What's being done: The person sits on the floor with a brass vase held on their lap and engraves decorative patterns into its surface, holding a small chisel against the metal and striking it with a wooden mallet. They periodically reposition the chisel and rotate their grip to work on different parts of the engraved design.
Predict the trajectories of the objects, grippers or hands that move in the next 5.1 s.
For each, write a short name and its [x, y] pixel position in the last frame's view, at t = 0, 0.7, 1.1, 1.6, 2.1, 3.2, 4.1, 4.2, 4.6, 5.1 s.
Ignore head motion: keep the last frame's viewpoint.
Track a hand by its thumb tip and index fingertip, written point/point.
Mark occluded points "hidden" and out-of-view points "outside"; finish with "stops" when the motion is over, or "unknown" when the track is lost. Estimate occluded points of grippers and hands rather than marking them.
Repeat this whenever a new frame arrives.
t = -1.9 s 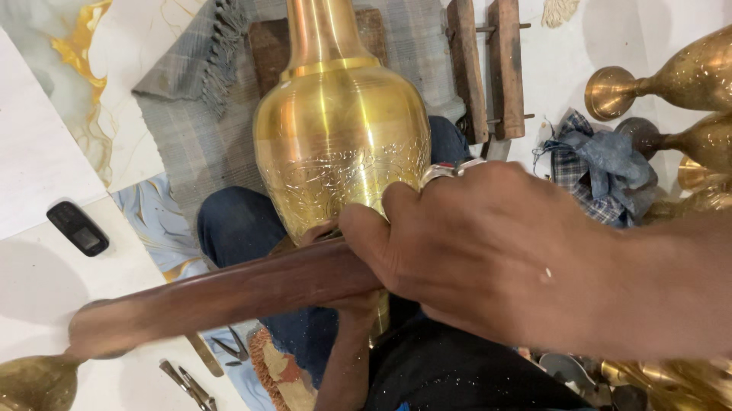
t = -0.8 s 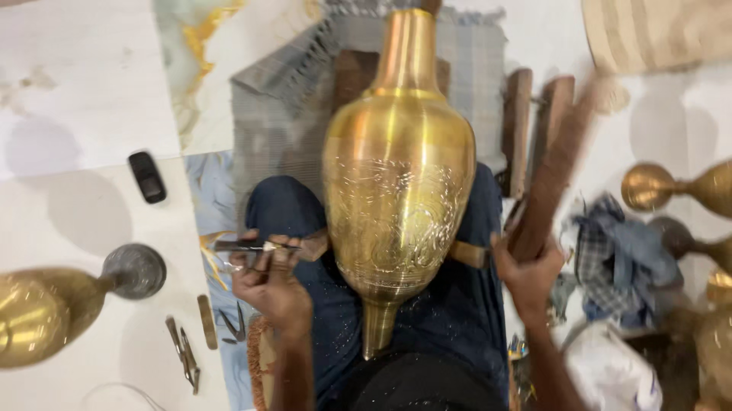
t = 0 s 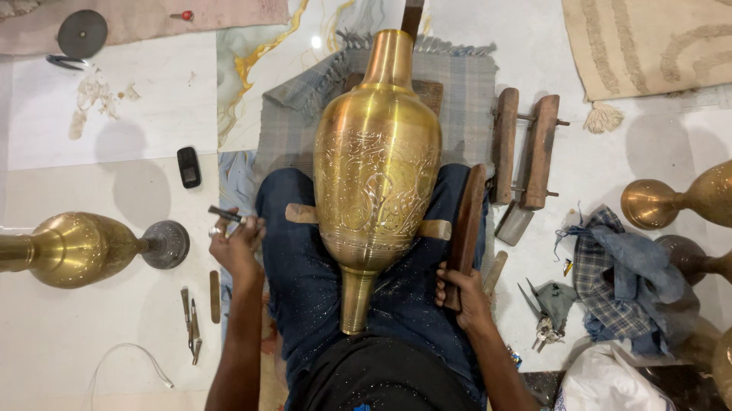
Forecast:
long wooden mallet stick: [465, 236] [488, 242] [468, 194] [464, 128] [456, 118] [438, 129] [417, 135] [436, 123] [440, 131] [425, 132]
small dark metal chisel: [231, 217] [384, 162] [400, 177] [410, 172] [411, 169] [408, 166] [402, 168] stops
left hand: [251, 213]/[234, 201] [379, 180]/[385, 166] [382, 187]/[403, 165] [385, 180]/[410, 160] [386, 182]/[410, 159] [383, 180]/[406, 153] [381, 185]/[399, 161] [380, 182]/[397, 164] [382, 178]/[396, 166] [385, 180]/[398, 159]
right hand: [438, 266]/[439, 262] [455, 290]/[462, 281] [485, 259]/[501, 212] [507, 198]/[496, 149] [485, 190]/[476, 121] [486, 183]/[467, 123] [472, 191]/[449, 125] [471, 186]/[458, 116] [476, 196]/[471, 138] [490, 193]/[467, 130]

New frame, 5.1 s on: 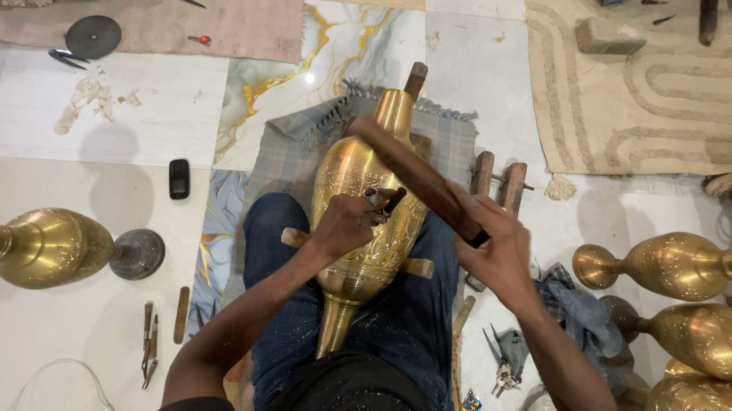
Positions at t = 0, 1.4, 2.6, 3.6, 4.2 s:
long wooden mallet stick: [417, 179] [419, 186] [453, 191] [465, 175] [462, 193]
left hand: [374, 217]/[388, 199] [373, 221]/[390, 203] [377, 220]/[388, 211] [375, 218]/[399, 195] [375, 217]/[403, 194]
right hand: [468, 240]/[455, 183] [465, 238]/[459, 182] [473, 243]/[482, 194] [466, 245]/[461, 194] [475, 255]/[472, 207]

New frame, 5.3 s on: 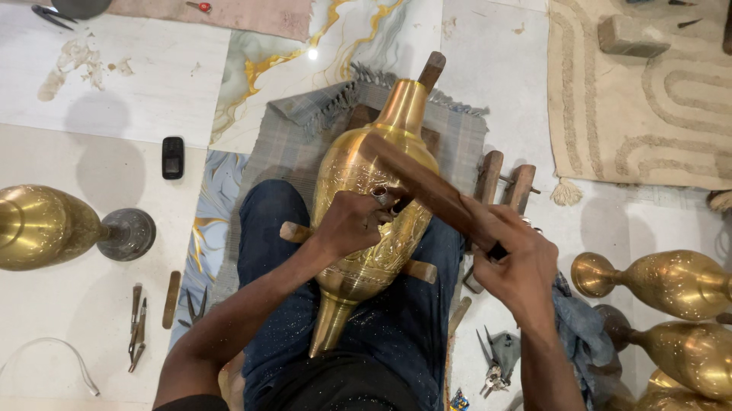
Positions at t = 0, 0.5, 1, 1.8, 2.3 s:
long wooden mallet stick: [432, 194] [438, 193] [452, 208] [454, 304] [488, 299]
small dark metal chisel: [397, 207] [401, 205] [405, 208] [224, 235] [368, 226]
left hand: [375, 221]/[389, 208] [373, 214]/[400, 198] [376, 212]/[396, 205] [240, 242]/[228, 227] [360, 243]/[375, 230]
right hand: [483, 243]/[479, 198] [477, 249]/[472, 198] [491, 260]/[487, 205] [428, 335]/[440, 307] [454, 347]/[468, 323]

